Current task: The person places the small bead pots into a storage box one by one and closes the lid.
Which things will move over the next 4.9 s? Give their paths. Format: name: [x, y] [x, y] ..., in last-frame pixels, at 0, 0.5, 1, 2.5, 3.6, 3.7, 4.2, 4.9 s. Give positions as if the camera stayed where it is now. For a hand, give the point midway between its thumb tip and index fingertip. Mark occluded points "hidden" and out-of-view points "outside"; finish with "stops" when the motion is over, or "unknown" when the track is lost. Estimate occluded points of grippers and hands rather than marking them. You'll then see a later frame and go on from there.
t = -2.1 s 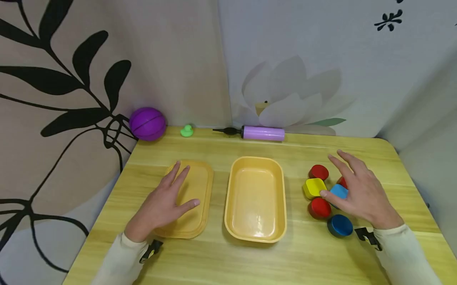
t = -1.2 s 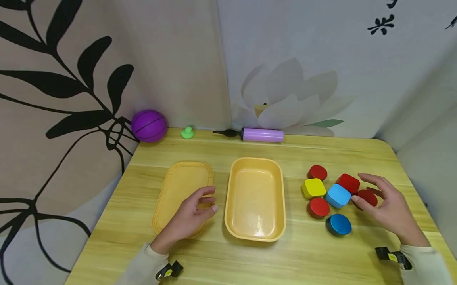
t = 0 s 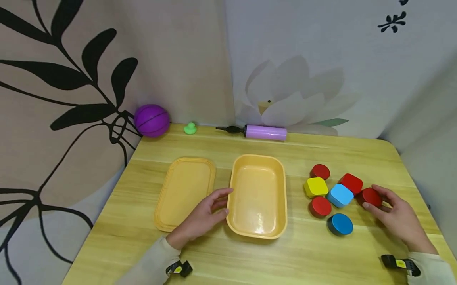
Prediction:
red round bead pot: [370, 198] [372, 194] [349, 186] [256, 200] [239, 219] stops
right hand: [361, 193] [363, 190] [342, 184] [248, 200] [232, 218] [232, 218] [240, 210] [287, 189]

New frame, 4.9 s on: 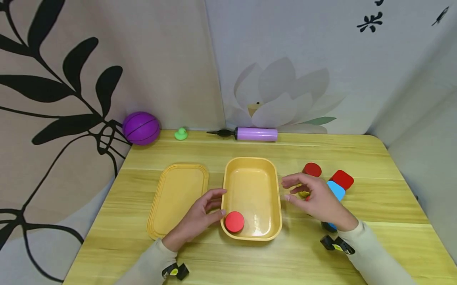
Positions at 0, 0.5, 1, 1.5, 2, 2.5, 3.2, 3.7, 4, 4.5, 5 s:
blue round bead pot: [329, 226] [329, 226] [329, 226] [334, 221] [334, 221] [338, 212] [296, 188] [271, 192] [258, 204] [254, 218] [254, 221]
right hand: [279, 189] [315, 191] [335, 203] [330, 216] [326, 220] [329, 211] [289, 188] [265, 192] [251, 203] [247, 221] [248, 223]

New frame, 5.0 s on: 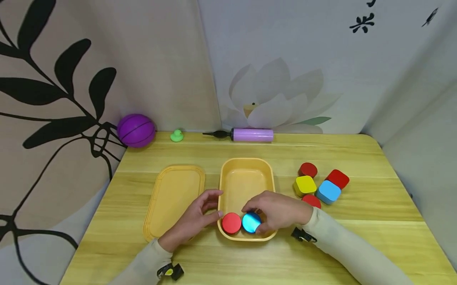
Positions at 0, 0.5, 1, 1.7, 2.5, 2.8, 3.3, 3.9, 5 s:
red square bead pot: [338, 179] [338, 179] [338, 179] [338, 179] [337, 178] [337, 177] [338, 176] [334, 168] [261, 179]
right hand: [245, 224] [248, 210] [276, 190] [326, 172] [333, 175] [334, 175] [335, 176] [332, 168] [258, 178]

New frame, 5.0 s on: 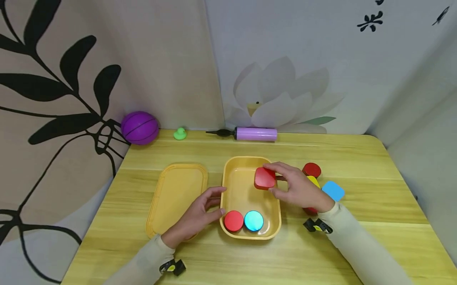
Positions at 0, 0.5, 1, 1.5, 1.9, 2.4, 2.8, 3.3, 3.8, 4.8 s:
red square bead pot: [265, 178] [244, 188] [237, 198] [234, 201] stops
right hand: [262, 177] [241, 187] [233, 197] [232, 200] [233, 196] [245, 189] [267, 185] [298, 180] [323, 181] [325, 191]

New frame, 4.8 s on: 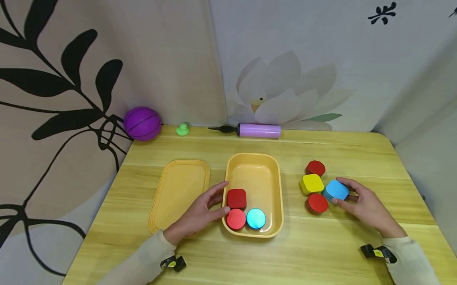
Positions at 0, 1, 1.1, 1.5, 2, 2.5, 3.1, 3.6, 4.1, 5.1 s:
light blue square bead pot: [336, 191] [322, 178] [315, 178] [293, 174] [267, 182] [256, 193] [256, 200] stops
right hand: [329, 190] [316, 177] [309, 176] [287, 173] [261, 182] [249, 192] [246, 201] [247, 197] [260, 187] [310, 184]

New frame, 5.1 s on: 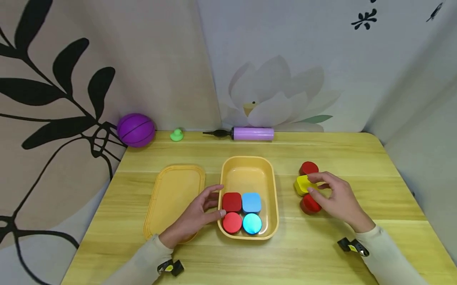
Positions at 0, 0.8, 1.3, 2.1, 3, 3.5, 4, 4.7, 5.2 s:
red round bead pot: [310, 204] [311, 205] [312, 204] [308, 195] [268, 178] [247, 171] [236, 175] [233, 183] [233, 183]
right hand: [303, 184] [308, 200] [305, 205] [303, 194] [263, 178] [241, 172] [230, 176] [229, 182] [232, 177]

